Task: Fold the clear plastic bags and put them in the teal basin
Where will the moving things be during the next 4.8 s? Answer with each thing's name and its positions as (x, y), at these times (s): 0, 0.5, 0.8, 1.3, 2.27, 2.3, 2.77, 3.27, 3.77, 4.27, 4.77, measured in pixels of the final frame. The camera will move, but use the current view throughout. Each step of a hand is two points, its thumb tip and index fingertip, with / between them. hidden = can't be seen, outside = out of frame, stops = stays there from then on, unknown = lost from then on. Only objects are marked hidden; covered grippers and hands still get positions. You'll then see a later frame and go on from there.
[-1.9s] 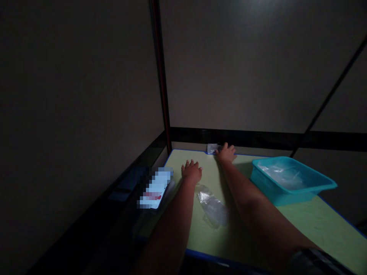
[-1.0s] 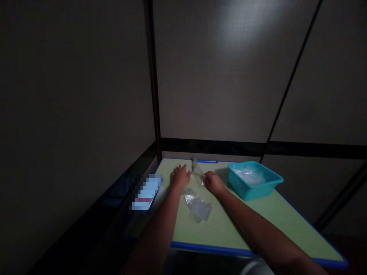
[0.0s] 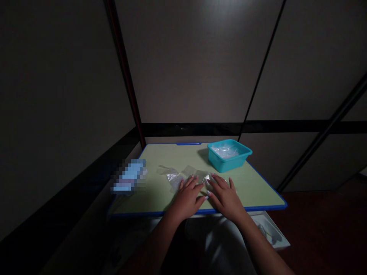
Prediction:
long clear plastic bag: (208, 180) (203, 175) (202, 174) (204, 178) stops
small folded plastic bag: (177, 182) (176, 181) (182, 184) (182, 185) (196, 172) (198, 168) (223, 148) (221, 149) (219, 150) (219, 150) hidden
crinkled clear plastic bag: (171, 176) (171, 176) (171, 176) (171, 176) (171, 176) (171, 176) (173, 178) (173, 178) (178, 186) (180, 198) (183, 179)
left hand: (205, 198)/(206, 185) (203, 198)/(205, 184) (186, 194)/(189, 180) (177, 188)/(182, 175) (192, 174)/(194, 173) (191, 173)/(194, 172) (172, 181)/(173, 175) (173, 187)/(175, 176) (191, 218)/(190, 193) (185, 216)/(189, 192) (183, 181)/(186, 183)
right hand: (210, 194)/(206, 181) (209, 180)/(209, 167) (206, 181)/(205, 168) (188, 218)/(185, 186) (203, 168)/(205, 169) (206, 163)/(208, 165) (229, 142)/(225, 142) unknown

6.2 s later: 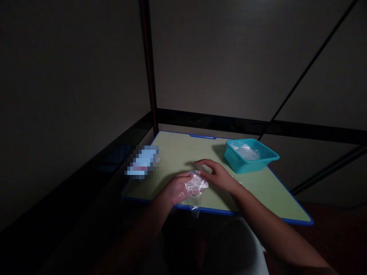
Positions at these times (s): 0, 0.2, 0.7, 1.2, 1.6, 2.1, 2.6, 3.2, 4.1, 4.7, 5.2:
long clear plastic bag: (239, 184) (239, 184) (239, 184) (239, 184) (239, 184) (239, 184) (239, 184) (239, 184) (239, 184) (223, 179) (224, 183)
crinkled clear plastic bag: (196, 188) (197, 192) (194, 184) (194, 179) (195, 182) (190, 182) (199, 181) (210, 171) (250, 140) (248, 151) (248, 152)
left hand: (194, 177)/(198, 173) (196, 179)/(202, 174) (194, 173)/(202, 171) (188, 167)/(197, 170) (195, 179)/(198, 171) (186, 166)/(200, 163) (198, 171)/(203, 167) (212, 170)/(208, 152) (223, 176)/(225, 163) (226, 195)/(230, 184) (222, 189)/(228, 176)
right hand: (199, 173)/(196, 167) (199, 177)/(199, 172) (199, 175)/(204, 175) (199, 181)/(198, 181) (202, 181)/(195, 168) (188, 189)/(187, 165) (206, 170)/(203, 156) (214, 170)/(209, 166) (248, 136)/(252, 133) (248, 148)/(249, 146) (250, 148)/(250, 143)

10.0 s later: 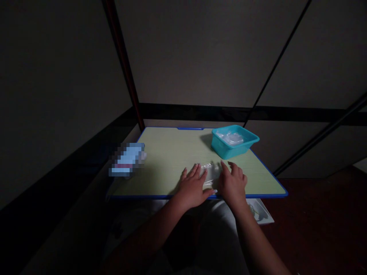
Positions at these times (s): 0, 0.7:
long clear plastic bag: (210, 174) (195, 185)
left hand: (214, 191)/(208, 171) (191, 197)/(197, 184)
right hand: (221, 175)/(219, 163) (198, 201)/(193, 179)

